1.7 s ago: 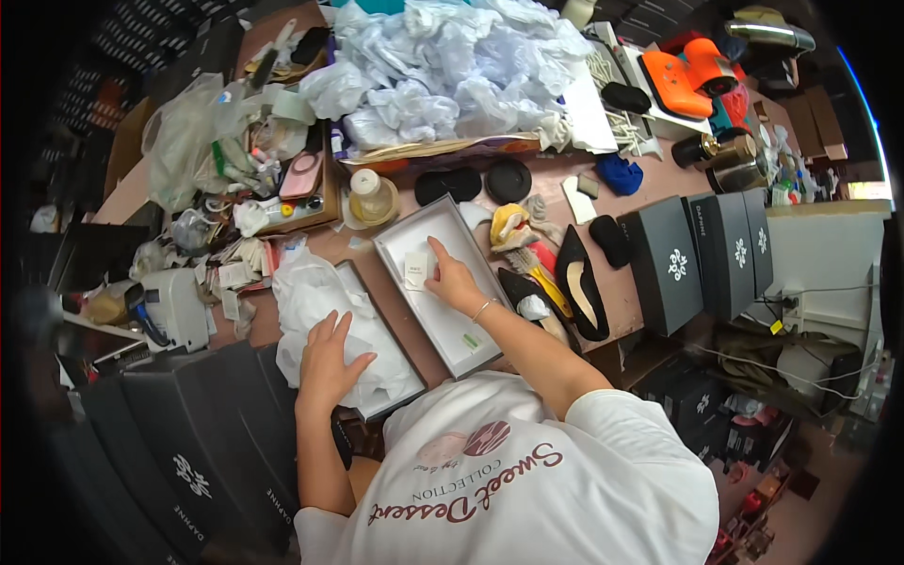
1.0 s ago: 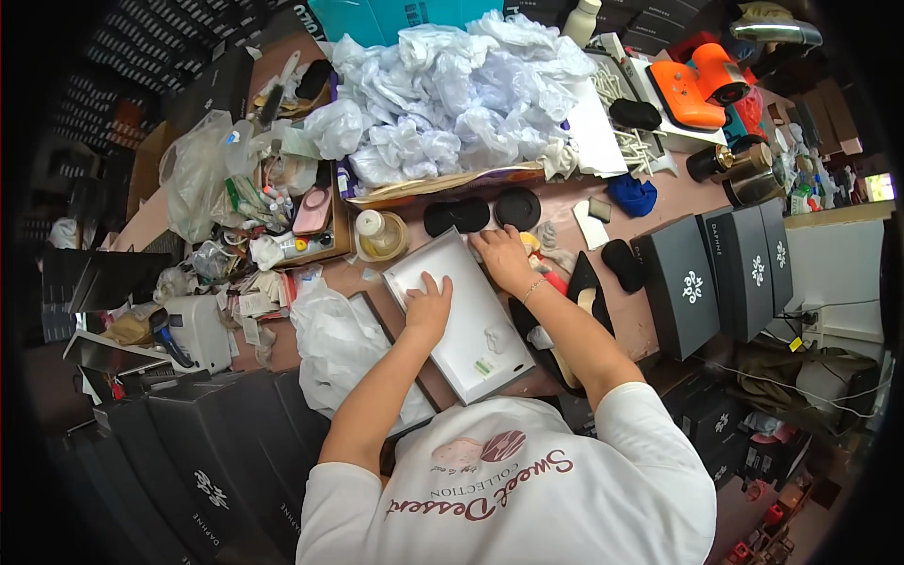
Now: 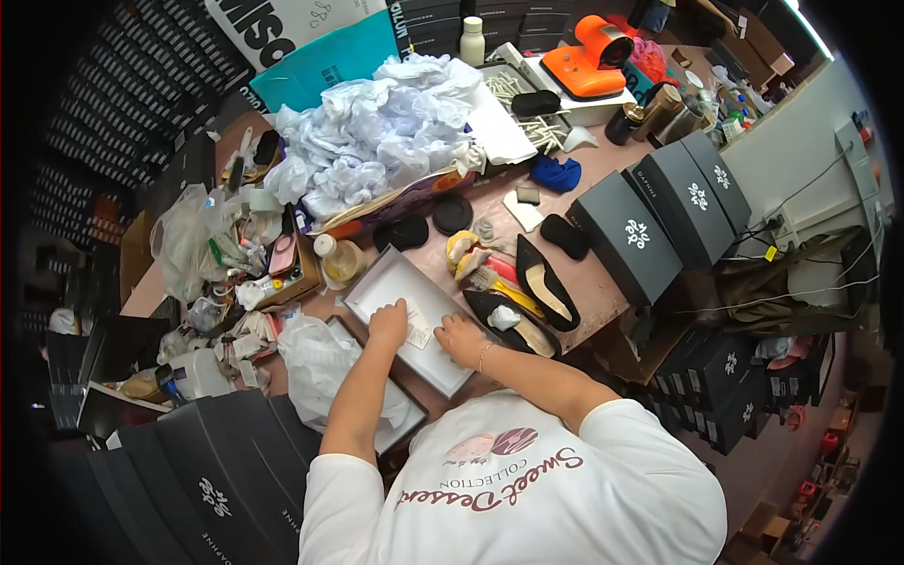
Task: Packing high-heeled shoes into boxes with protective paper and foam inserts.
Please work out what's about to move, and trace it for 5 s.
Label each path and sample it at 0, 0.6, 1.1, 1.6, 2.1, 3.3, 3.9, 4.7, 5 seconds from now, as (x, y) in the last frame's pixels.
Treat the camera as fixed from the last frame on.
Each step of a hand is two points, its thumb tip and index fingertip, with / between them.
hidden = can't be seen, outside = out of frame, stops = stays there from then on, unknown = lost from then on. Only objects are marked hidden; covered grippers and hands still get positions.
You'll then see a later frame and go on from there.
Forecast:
open grey shoe box: (414, 319) (414, 319) (414, 319) (414, 319) (423, 347) (358, 319) stops
white foam wrapping sheet: (325, 370) (325, 370) (325, 370) (325, 370) (325, 370) (325, 370) (341, 378) (429, 334) (430, 333)
white paper tag: (420, 332) (430, 337) (441, 327) (380, 383) (364, 369) (454, 364) (444, 356) (498, 282) (530, 278)
small green-and-white packet: (444, 360) (444, 360) (441, 373) (405, 376) (371, 390) hidden (446, 384) (478, 319) (507, 306)
white foam toe insert: (481, 270) (487, 236) (498, 242) stops
left hand: (397, 333)/(396, 311) (413, 344)/(422, 324) (435, 335)/(423, 324) (365, 384)/(373, 371) (358, 372)/(363, 366) (443, 373)/(456, 375) (323, 381)/(309, 381) (379, 383)/(353, 373) (355, 387)/(333, 381)
right hand: (448, 343)/(444, 336) (481, 254)/(485, 226) (460, 379)/(454, 371) (415, 380)/(416, 374) (464, 409)/(461, 402) (455, 400)/(448, 382) (444, 382)/(434, 380) (488, 304)/(479, 291) (518, 295)/(511, 283)

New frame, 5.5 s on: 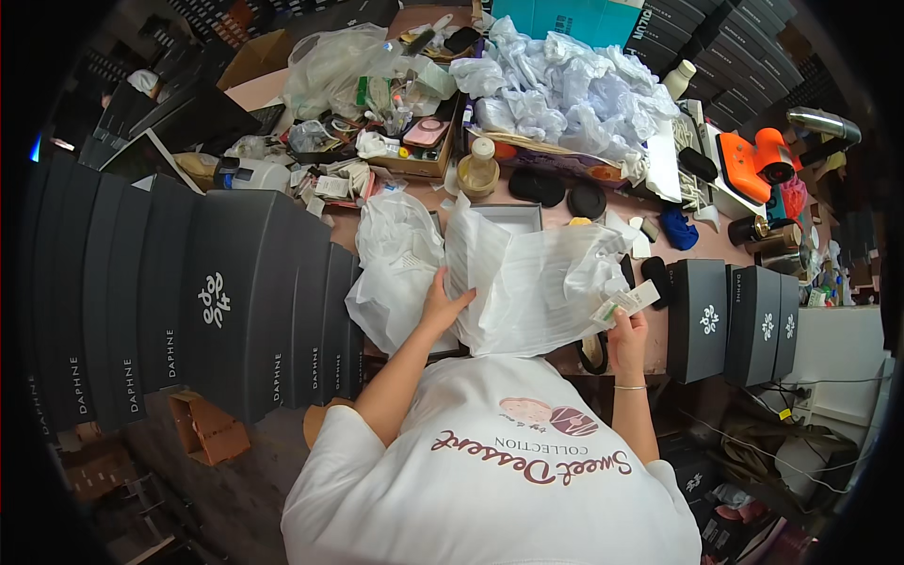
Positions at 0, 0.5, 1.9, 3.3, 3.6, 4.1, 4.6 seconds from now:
open grey shoe box: (508, 219) (508, 219) (508, 219) (508, 219) (508, 219) (543, 256) (508, 268)
black high-heeled shoe: (592, 353) (592, 353) (592, 353) hidden hidden hidden (579, 301)
white foam wrapping sheet: (534, 280) (508, 272) (556, 270) (502, 272) (502, 285) (579, 255) (515, 282)
white paper tag: (637, 298) (610, 269) hidden (529, 271) stops
small green-and-white packet: (606, 311) hidden hidden (537, 288) stops
left hand: (472, 290)/(444, 269) (427, 297)/(408, 286) (494, 272)/(497, 265) (471, 286)/(454, 265) (478, 294)/(460, 272) (509, 255)/(533, 254) (480, 297)/(461, 257)
right hand: (619, 308)/(620, 296) (596, 290)/(596, 281) (553, 309)/(545, 295) (559, 285)/(564, 281) (540, 288)/(548, 283) (598, 258)/(612, 232) (555, 320)/(571, 290)

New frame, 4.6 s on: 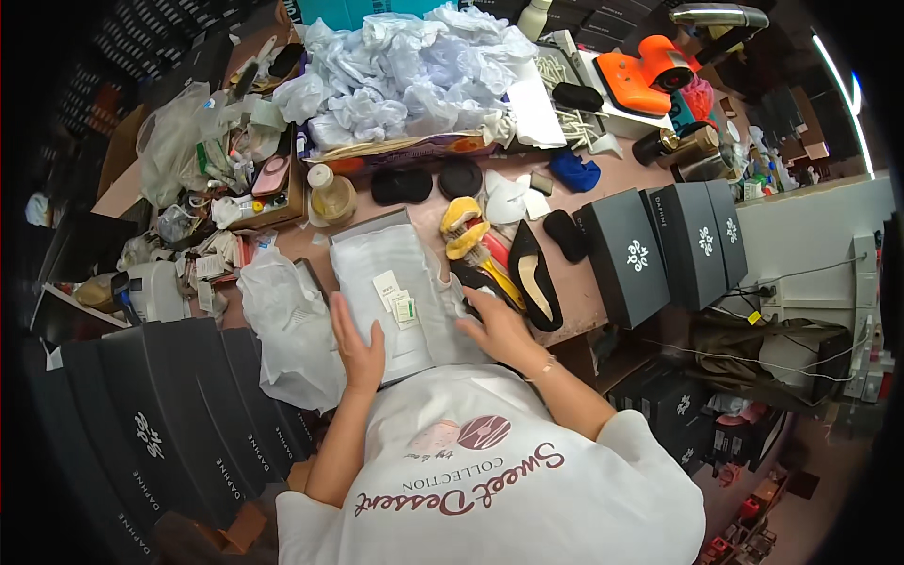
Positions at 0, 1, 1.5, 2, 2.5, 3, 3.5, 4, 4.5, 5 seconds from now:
black high-heeled shoe: (483, 287) (386, 336) (405, 288) (406, 343) (348, 392) (394, 362) (415, 266) stops
black high-heeled shoe: (534, 277) (534, 277) (534, 277) (534, 277) (534, 277) (534, 277) (534, 277) (484, 299) (347, 334) (388, 303)
white foam wrapping sheet: (403, 299) (423, 276) stops
white foam toe insert: (504, 206) (504, 206) (501, 201) (428, 265) (339, 349) (379, 317) (375, 267) stops
small white paper wad: hidden (386, 321) (455, 255) (507, 207) stops
beige crumpled paper scrap: hidden hidden hidden hidden hidden hidden hidden (539, 248) (488, 206) (469, 121)
left hand: (376, 324)/(340, 294) (355, 313)/(379, 306) (362, 279)/(410, 278) (379, 315)/(400, 306) (327, 364)/(365, 350) (377, 328)/(405, 325) (360, 316)/(355, 311) (469, 297)/(477, 288) (344, 340)/(367, 338) (387, 310)/(407, 312)
right hand: (461, 321)/(467, 283) (388, 327)/(389, 306) (505, 221)/(505, 210) (370, 304)/(341, 264) (393, 336)/(391, 324) (382, 327)/(373, 281) (543, 258)/(554, 234) (505, 323)/(500, 291) (494, 215)/(490, 198) (473, 134)/(473, 130)

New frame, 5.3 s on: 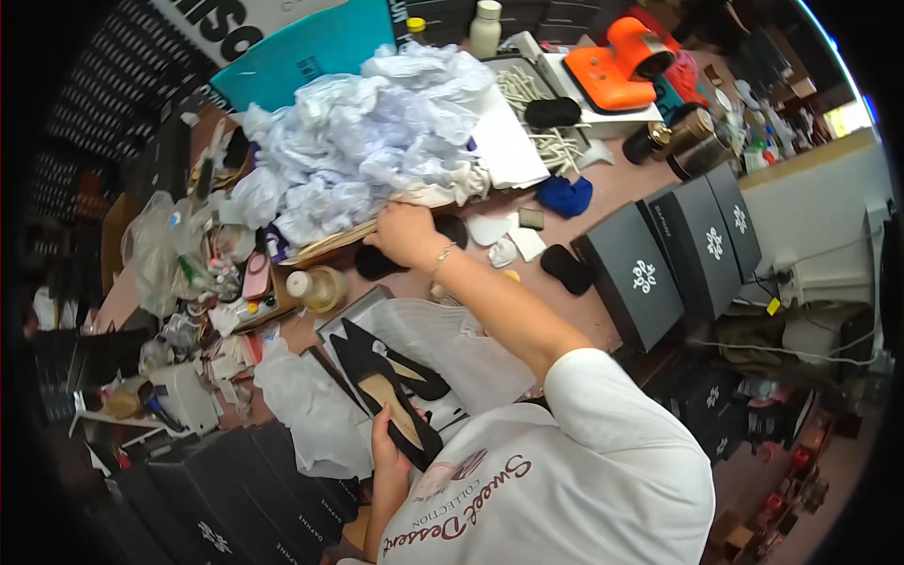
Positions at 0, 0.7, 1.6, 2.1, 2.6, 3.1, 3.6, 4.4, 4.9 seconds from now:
black high-heeled shoe: (387, 400) (363, 422) (414, 405) (428, 386) (426, 388) (439, 420) (440, 398) (425, 431) (408, 443)
white foam toe insert: (487, 227) (485, 227) (443, 310) (415, 366) (414, 371) (426, 404) (439, 386) hidden hidden
left hand: (382, 405)/(403, 398) (362, 425)/(378, 411) (404, 404)/(424, 392) (414, 393)/(418, 377) (422, 394)/(419, 375) unknown
right hand: (371, 243)/(390, 227) (495, 241)/(495, 224) (400, 383)/(390, 373) (474, 280)/(481, 242) (437, 398)/(432, 392) (433, 406)/(410, 364) (441, 398)/(445, 402) (400, 398)/(383, 345) (565, 278)/(567, 258)

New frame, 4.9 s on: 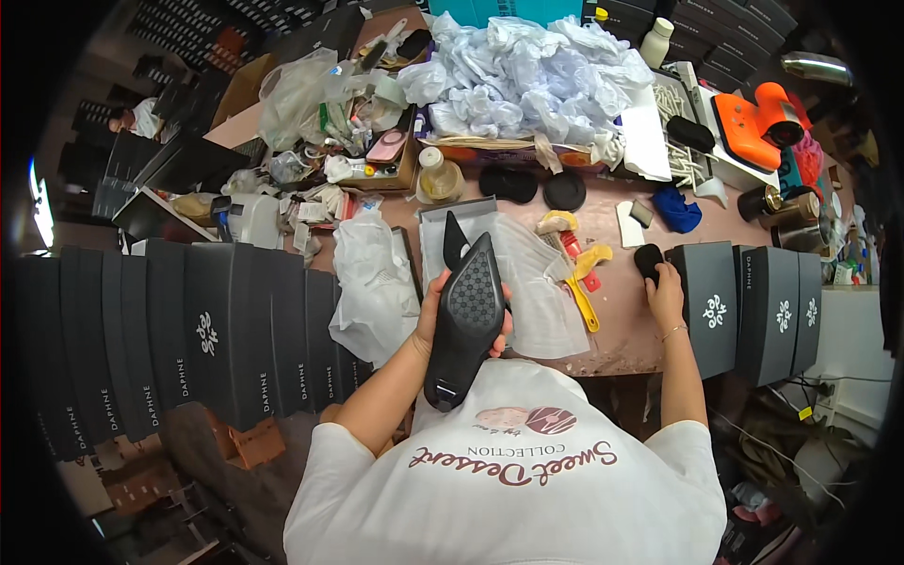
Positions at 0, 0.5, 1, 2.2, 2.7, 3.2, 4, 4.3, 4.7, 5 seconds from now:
black high-heeled shoe: (455, 243) (455, 243) (455, 243) (455, 243) (455, 243) (455, 243) (455, 243) (470, 266) (435, 302) (461, 353)
black high-heeled shoe: (466, 322) (465, 310) (461, 317) (451, 345) (447, 348) (381, 291) (381, 291) (376, 301) stops
white tissue paper sheet: (374, 287) (374, 287) (374, 287) (374, 287) (374, 287) (374, 287) (368, 295) (362, 301) stops
black oval sponge: (650, 264) (618, 245) (558, 190) (474, 399) (432, 332) (416, 341) (515, 353) (517, 317) (532, 281) (466, 270)
left hand: (434, 265)/(508, 294) (447, 262)/(494, 262) (446, 255)/(493, 256) (409, 297)/(450, 298) (411, 318)/(447, 314) (351, 285)/(399, 269) (377, 280)/(366, 262) (477, 275)/(455, 261) (445, 300)/(468, 309) (485, 351)/(490, 371)
right hand: (648, 281)/(657, 264) (635, 243)/(612, 232) (560, 202)/(557, 186) (473, 399)/(451, 392) (455, 353)/(439, 346) (450, 358)/(418, 346) (513, 343)/(500, 329) (530, 314)/(522, 296) (538, 281)/(540, 255) (457, 306)/(461, 297)

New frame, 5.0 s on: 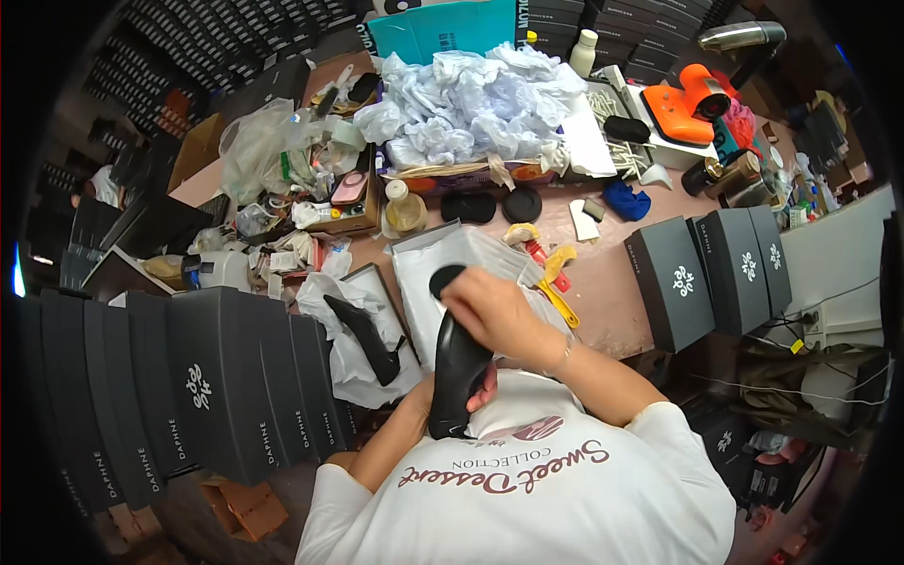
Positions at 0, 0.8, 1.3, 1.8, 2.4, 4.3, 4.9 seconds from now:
black high-heeled shoe: (458, 364) (414, 363) (398, 371) (399, 361) (360, 324) (417, 353) (447, 329)
black oval sponge: (449, 282) (452, 402) (403, 396) (409, 388) (424, 361) (452, 370) (477, 330)
left hand: (478, 361)/(487, 381) (398, 350)/(435, 333) (372, 377)/(423, 359) (361, 369)/(418, 342) (356, 304)/(379, 287) (412, 316)/(432, 310) (457, 329)/(463, 318)
right hand: (446, 319)/(448, 309) (463, 413)/(440, 414) (436, 400)/(408, 398) (439, 387)/(412, 390) (448, 386)/(420, 377) (467, 370)/(441, 366) (462, 326)/(457, 306)

